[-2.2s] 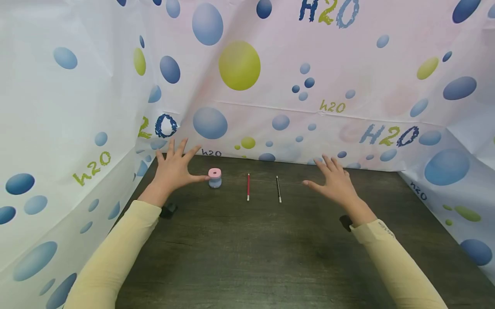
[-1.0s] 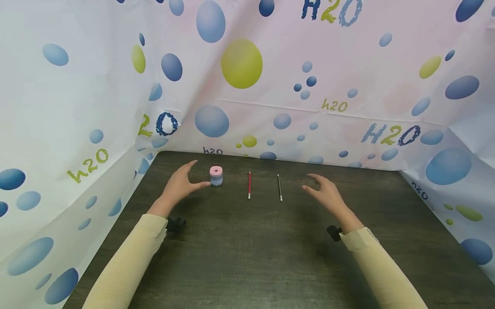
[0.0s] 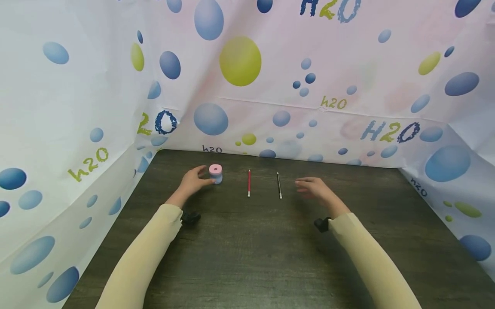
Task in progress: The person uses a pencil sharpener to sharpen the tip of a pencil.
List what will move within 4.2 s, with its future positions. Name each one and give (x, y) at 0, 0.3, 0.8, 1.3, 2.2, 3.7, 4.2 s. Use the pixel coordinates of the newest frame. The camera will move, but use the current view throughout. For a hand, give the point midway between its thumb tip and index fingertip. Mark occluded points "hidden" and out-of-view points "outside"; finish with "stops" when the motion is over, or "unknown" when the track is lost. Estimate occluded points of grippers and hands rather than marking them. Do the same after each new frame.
right hand: (296, 181) (292, 180) (288, 179) (286, 179) (281, 184) stops

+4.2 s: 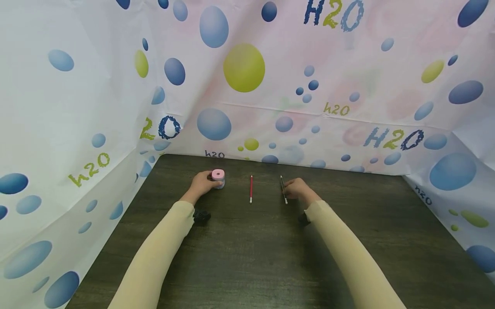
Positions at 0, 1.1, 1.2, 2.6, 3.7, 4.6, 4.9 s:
black pencil: (284, 190) (284, 186) (284, 185) (289, 178) (295, 178) (290, 186) (291, 184)
right hand: (283, 190) (285, 185) (285, 185) (289, 176) (295, 177) (289, 186) (290, 184)

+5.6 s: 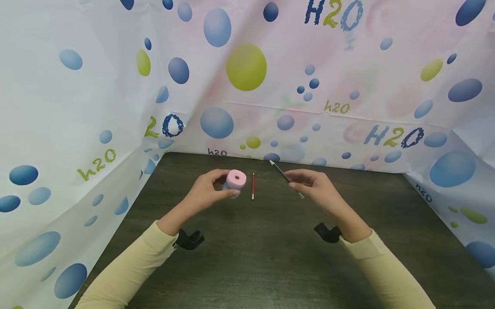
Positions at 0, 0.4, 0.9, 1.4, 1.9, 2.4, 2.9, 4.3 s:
pink and blue pencil sharpener: (234, 183) (238, 187) (239, 187) (241, 186) (242, 186) (244, 188) stops
black pencil: (287, 179) (284, 183) (281, 189) (279, 192) (278, 195) (278, 196) (277, 197) (272, 192)
left hand: (234, 183) (238, 188) (240, 189) (243, 188) (245, 188) (248, 190) (250, 192) (252, 191)
right hand: (287, 180) (284, 184) (280, 190) (279, 193) (277, 195) (277, 196) (274, 197) (268, 194)

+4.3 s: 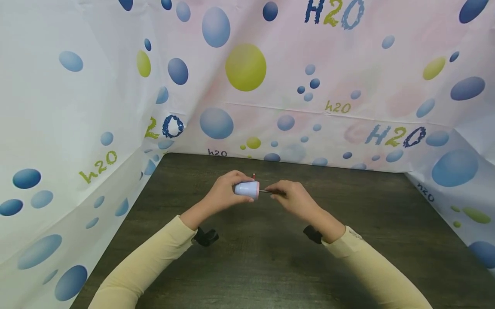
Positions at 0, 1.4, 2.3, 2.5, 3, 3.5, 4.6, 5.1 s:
pink and blue pencil sharpener: (247, 190) (253, 191) (260, 187) (258, 193) (259, 193) (259, 193) (257, 189) (260, 193)
black pencil: (272, 192) (277, 193) (283, 189) (282, 194) (282, 194) (281, 196) (279, 191) (282, 196)
left hand: (253, 191) (252, 191) (249, 180) (250, 190) (251, 193) (253, 193) (249, 193) (253, 195)
right hand: (268, 194) (276, 195) (280, 192) (281, 194) (279, 196) (277, 198) (277, 192) (278, 198)

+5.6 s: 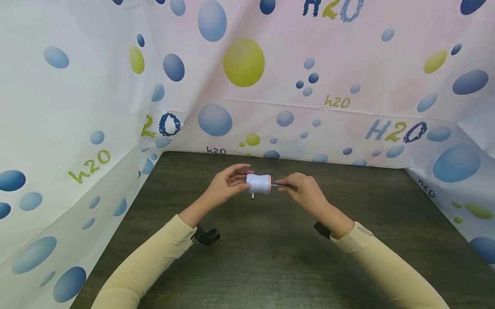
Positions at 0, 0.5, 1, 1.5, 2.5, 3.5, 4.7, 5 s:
black pencil: (281, 185) (278, 184) (278, 190) (281, 182) (281, 196) (278, 186) stops
left hand: (250, 176) (247, 186) (248, 184) (247, 171) (252, 191) (249, 186) (250, 170) (250, 183)

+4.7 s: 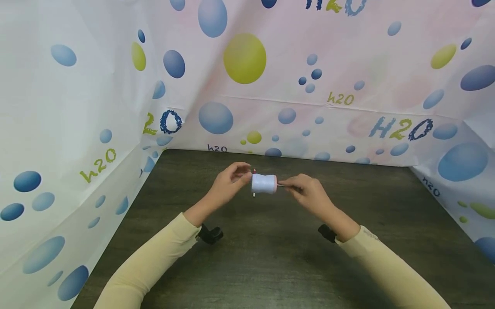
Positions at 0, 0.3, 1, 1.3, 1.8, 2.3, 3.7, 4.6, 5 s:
left hand: (252, 172) (253, 186) (257, 190) (252, 176) (253, 188) (254, 190) (253, 194) (251, 173) (251, 185)

